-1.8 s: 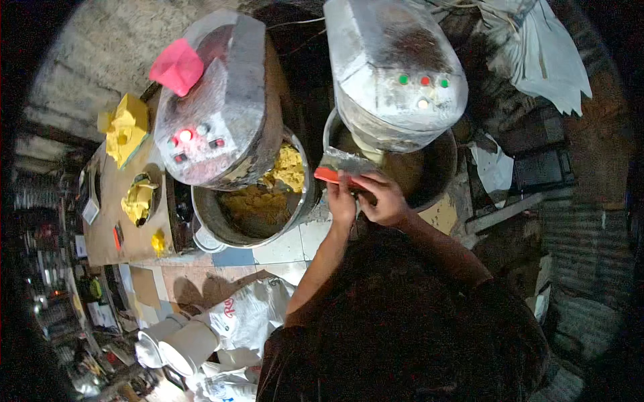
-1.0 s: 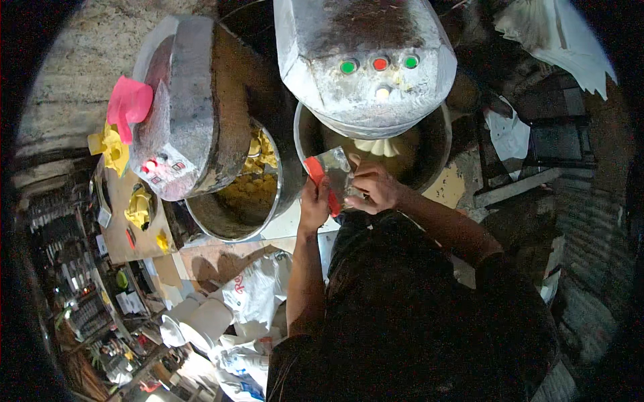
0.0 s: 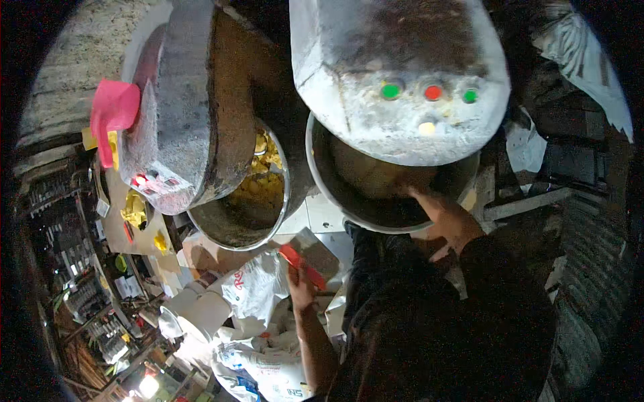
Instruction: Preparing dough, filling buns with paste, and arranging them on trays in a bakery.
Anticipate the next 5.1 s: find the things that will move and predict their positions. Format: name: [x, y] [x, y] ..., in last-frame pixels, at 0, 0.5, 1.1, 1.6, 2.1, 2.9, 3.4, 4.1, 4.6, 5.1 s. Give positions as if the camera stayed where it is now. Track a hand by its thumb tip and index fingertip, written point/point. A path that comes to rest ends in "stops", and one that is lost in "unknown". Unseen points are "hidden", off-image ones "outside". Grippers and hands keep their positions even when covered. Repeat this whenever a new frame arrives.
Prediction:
metal dough scraper with orange-red handle: [308, 261] [410, 16] [423, 20] stops
pink plastic water scoop: [115, 109] [115, 109] [115, 109] [119, 93] [150, 193] [352, 226] [356, 221] [358, 220] [355, 221] [352, 222]
left hand: [304, 265]/[300, 257] [398, 20]/[384, 12] [267, 235]/[269, 226] [303, 277]/[305, 278] [298, 264]/[292, 264] [306, 264]/[307, 259] [312, 271]/[314, 271] [316, 275]/[313, 272] stops
right hand: [388, 176]/[386, 173] [445, 201]/[446, 205] [263, 159]/[277, 160] [112, 76]/[127, 78] [174, 206]/[208, 211] [387, 241]/[388, 241] [391, 235]/[393, 233] [390, 227]/[388, 231] [389, 227]/[391, 233] [387, 231]/[386, 230]

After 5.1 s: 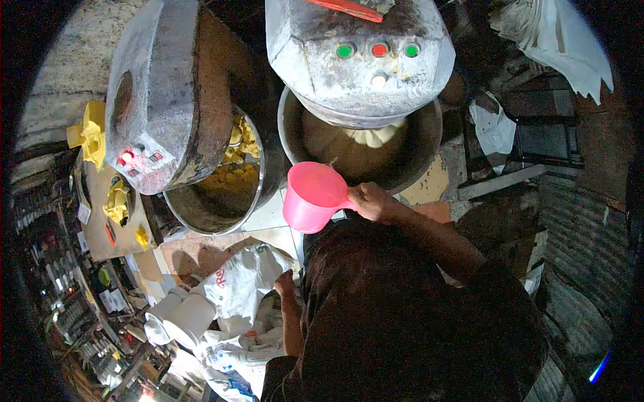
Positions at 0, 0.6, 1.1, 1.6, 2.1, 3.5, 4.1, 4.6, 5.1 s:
pink plastic water scoop: [316, 196] [316, 196] [314, 199] [312, 199] [308, 204] [303, 196] [110, 115] [138, 44] [104, 100]
left hand: [294, 273]/[289, 272] [291, 270]/[291, 268] [292, 270]/[292, 267] [293, 270]/[293, 269] [295, 273]/[292, 272] [294, 277]/[298, 282] [305, 296]/[302, 294] [234, 286]/[246, 283] [176, 286]/[177, 285]
right hand: [350, 198]/[349, 199] [347, 196]/[350, 200] [345, 197]/[349, 200] [343, 199]/[345, 202] [342, 202]/[344, 202] [336, 196]/[343, 195] [120, 94]/[138, 101] [143, 30]/[156, 27] [88, 210]/[85, 205]

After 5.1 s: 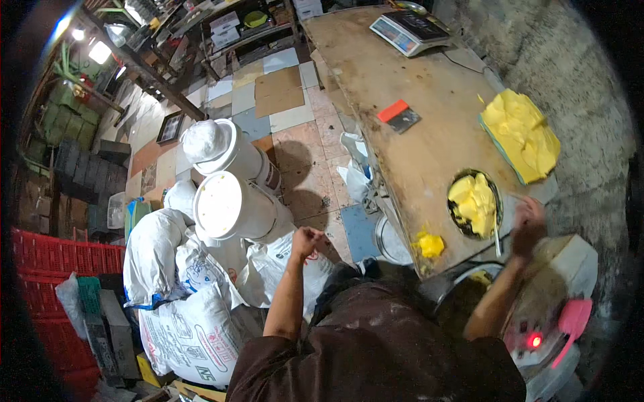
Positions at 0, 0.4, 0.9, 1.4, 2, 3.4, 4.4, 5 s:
left hand: [317, 235]/[317, 235] [273, 188]/[272, 196] [245, 85]/[245, 90] [242, 116]/[241, 120] [215, 48]/[214, 50] [208, 7]/[208, 10] [270, 24]/[272, 24] [263, 28]/[264, 30]
right hand: [521, 207]/[525, 199] [363, 103]/[363, 100] [339, 48]/[341, 48] [251, 12]/[251, 11] [260, 7]/[264, 5] outside [405, 19]/[414, 25] [407, 23]/[414, 26]

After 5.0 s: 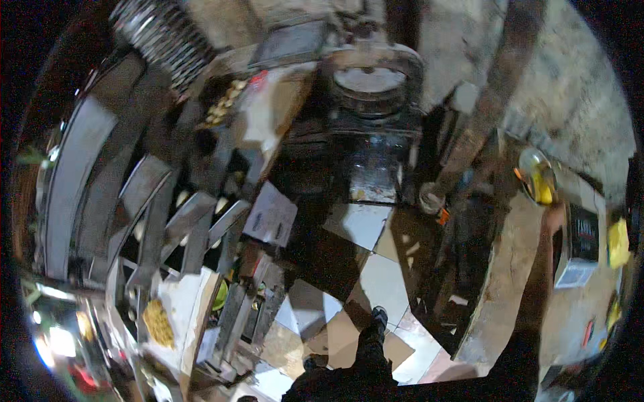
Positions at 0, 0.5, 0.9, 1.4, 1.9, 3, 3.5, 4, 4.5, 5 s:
pastry brush with orange-tipped handle: [543, 189] [223, 349] [121, 301] [135, 285] [129, 270] [128, 271] [125, 265] [134, 272] [110, 298] outside
small piece of pale dough: hidden hidden hidden outside hidden [159, 344] [163, 361] [168, 380] [174, 400] hidden
left hand: [302, 337]/[304, 336] [282, 397]/[285, 396] outside outside [156, 339]/[154, 333] [162, 343]/[155, 337] [162, 342]/[159, 337] [160, 349]/[152, 340] [177, 400]/[167, 388] [221, 396]/[227, 381]
right hand: [548, 202]/[555, 202] [276, 349]/[279, 331] [112, 301]/[115, 294] [130, 285]/[130, 281] [129, 273]/[128, 270] [127, 271]/[126, 269] [126, 265]/[126, 267] [133, 267]/[133, 268] [109, 296]/[108, 292] outside

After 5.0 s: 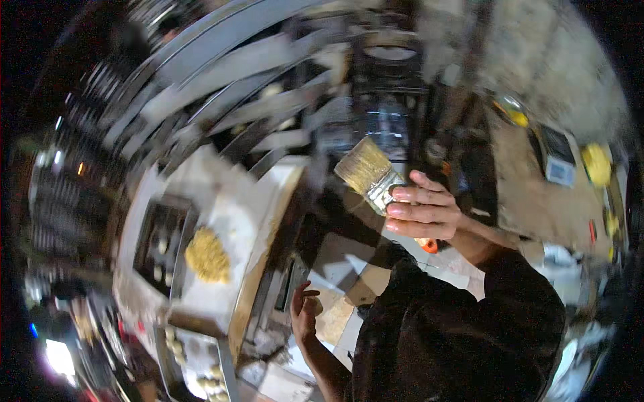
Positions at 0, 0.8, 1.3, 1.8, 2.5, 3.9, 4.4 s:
pastry brush with orange-tipped handle: [380, 187] [513, 140] [515, 117] [515, 117] hidden hidden hidden
small piece of pale dough: hidden hidden hidden hidden [252, 370] outside outside
left hand: [310, 297]/[309, 284] [408, 292]/[407, 292] [394, 287]/[397, 287] [329, 335]/[335, 332] [253, 368]/[246, 365] outside outside
right hand: [395, 218]/[390, 225] [518, 143]/[514, 141] [521, 134]/[511, 132] [441, 195]/[439, 189] [225, 230]/[223, 220] [258, 374]/[252, 365] [244, 375]/[219, 363]

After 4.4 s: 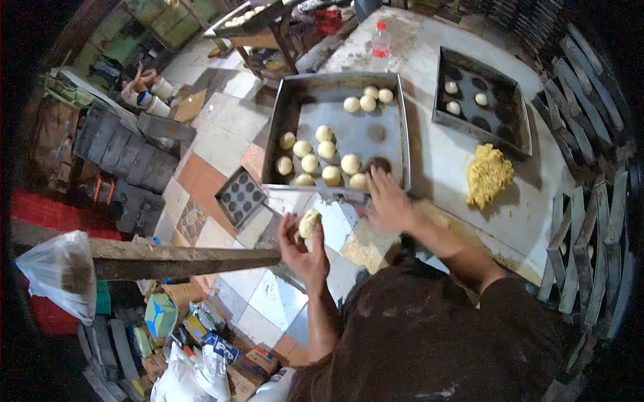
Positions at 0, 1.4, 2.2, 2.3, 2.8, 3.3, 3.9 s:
small piece of pale dough: [309, 223] [435, 185] [482, 173] [479, 173] [477, 169] [463, 160] [364, 224]
small lump of yellow filling paste: hidden hidden [510, 188] [509, 183] [511, 171] [470, 158] [362, 221]
left hand: [317, 226]/[288, 214] [444, 189]/[441, 179] [478, 161]/[475, 163] [477, 166]/[473, 165] [474, 164]/[474, 160] [463, 164]/[466, 161] [359, 239]/[351, 201]
right hand: [358, 210]/[369, 174] [449, 172]/[440, 169] [510, 188]/[512, 185] [516, 185]/[513, 182] [515, 174]/[511, 170] [479, 182]/[474, 164] [381, 228]/[387, 218]

